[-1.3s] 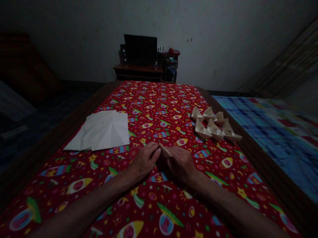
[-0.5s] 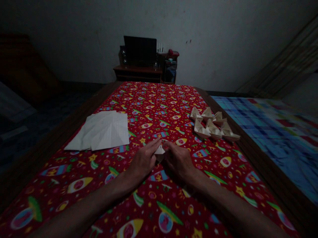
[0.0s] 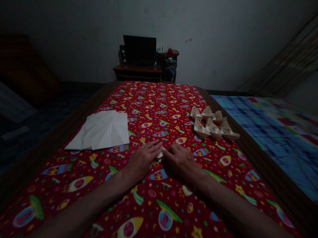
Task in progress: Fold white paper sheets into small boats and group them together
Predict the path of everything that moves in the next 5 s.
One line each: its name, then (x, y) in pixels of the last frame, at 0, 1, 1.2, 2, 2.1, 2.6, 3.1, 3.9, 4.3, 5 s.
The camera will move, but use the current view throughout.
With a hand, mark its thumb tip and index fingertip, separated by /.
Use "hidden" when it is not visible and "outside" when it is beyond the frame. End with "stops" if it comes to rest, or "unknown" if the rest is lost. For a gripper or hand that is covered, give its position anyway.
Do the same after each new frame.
left hand: (154, 155)/(165, 148) (146, 163)/(163, 151) (142, 171)/(161, 158) (144, 167)/(162, 155) (141, 171)/(161, 159) (154, 150)/(158, 149) (161, 148)/(160, 149) (163, 148)/(163, 150) (162, 149)/(162, 152) (149, 141)/(149, 143)
right hand: (167, 155)/(163, 151) (167, 156)/(163, 152) (166, 158)/(162, 154) (166, 158)/(160, 153) (167, 164)/(161, 157) (165, 153)/(161, 151) (164, 147)/(164, 149) (165, 149)/(168, 151) (167, 150)/(170, 152) (176, 146)/(174, 146)

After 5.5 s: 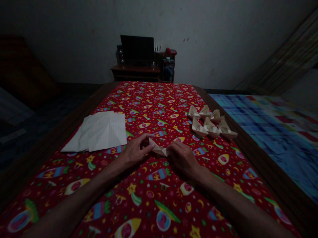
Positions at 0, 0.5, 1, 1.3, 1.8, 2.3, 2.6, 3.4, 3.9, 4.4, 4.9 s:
folded paper boat: (158, 149) (159, 152) (158, 151) (158, 151) (160, 153) (157, 154) (156, 154) (159, 157) (159, 153) (160, 152) (161, 154)
left hand: (154, 145)/(154, 139) (151, 148)/(150, 148) (159, 154)/(156, 143) (157, 157)/(156, 142) (161, 155)/(161, 146) (155, 155)/(150, 160) (156, 156)/(154, 154) (159, 160)/(150, 165) (157, 149)/(159, 145) (162, 171)/(163, 154) (150, 165)/(156, 156)
right hand: (170, 150)/(169, 154) (167, 153)/(169, 154) (166, 152)/(170, 155) (166, 156)/(171, 158) (163, 156)/(161, 150) (164, 153)/(170, 160) (163, 153)/(169, 160) (161, 157)/(164, 161) (165, 154)/(170, 156) (168, 174)/(162, 156) (175, 170)/(170, 161)

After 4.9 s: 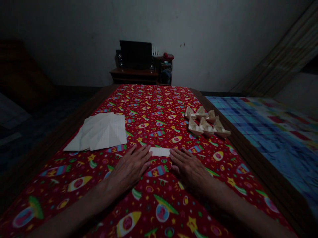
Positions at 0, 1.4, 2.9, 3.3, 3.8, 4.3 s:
folded paper boat: (160, 152) (162, 153) (160, 159) (162, 162) (162, 162) (163, 169)
left hand: (149, 162)/(154, 154) (155, 150)/(158, 151) (158, 151)/(158, 156) (156, 155)/(156, 160) (158, 156)/(152, 156) (163, 162)/(164, 156)
right hand: (173, 167)/(168, 158) (170, 153)/(171, 155) (166, 156)/(166, 153) (171, 159)/(174, 164) (172, 161)/(173, 166) (170, 163)/(170, 167)

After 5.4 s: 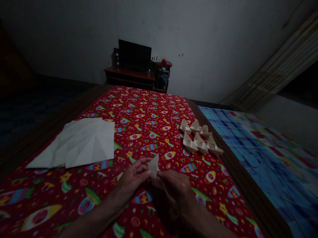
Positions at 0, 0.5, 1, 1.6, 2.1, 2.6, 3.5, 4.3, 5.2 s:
folded paper boat: (154, 170) (181, 152) (191, 143) (189, 141) (188, 141) (189, 141) (189, 143) stops
left hand: (153, 171)/(152, 159) (148, 171)/(150, 156) (147, 170)/(150, 164) (150, 172)/(152, 169) (150, 173)/(153, 171) (149, 173)/(153, 172) (106, 158)/(110, 150) (109, 155)/(111, 150) (107, 150)/(109, 149)
right hand: (161, 182)/(155, 182) (186, 152)/(182, 154) (197, 139)/(197, 143) (193, 142)/(191, 147) (192, 142)/(192, 147) (192, 142)/(191, 145) (158, 186)/(159, 188) stops

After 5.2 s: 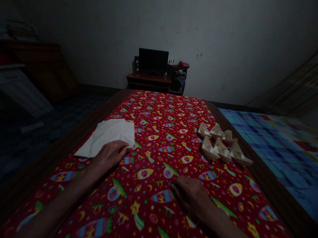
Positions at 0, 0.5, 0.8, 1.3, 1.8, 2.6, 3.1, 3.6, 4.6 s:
white paper sheet: (117, 136) (124, 132) (129, 130) (162, 162) (165, 166) (165, 164) (166, 162) stops
right hand: (174, 187)/(176, 193) (174, 187)/(176, 192) (174, 187)/(176, 191) (179, 184)/(170, 177) (185, 188)/(177, 179) (178, 167)/(180, 174) stops

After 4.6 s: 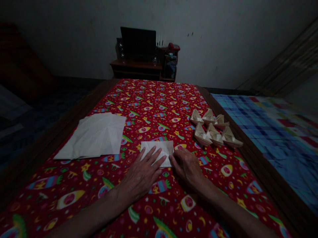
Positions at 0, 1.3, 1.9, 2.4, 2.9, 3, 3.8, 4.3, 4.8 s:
left hand: (160, 171)/(167, 158) (153, 177)/(162, 164) (158, 179)/(162, 161) (144, 156)/(146, 146) (153, 164)/(157, 147) (161, 177)/(168, 159) (147, 152)/(152, 140) (139, 151)/(150, 143) (147, 162)/(157, 157)
right hand: (172, 156)/(174, 161) (170, 185)/(165, 165) (168, 183)/(163, 166) (170, 182)/(163, 167) (169, 182)/(163, 167) (170, 182)/(162, 166) (162, 173)/(157, 163) (157, 170)/(152, 165) (167, 165)/(161, 164)

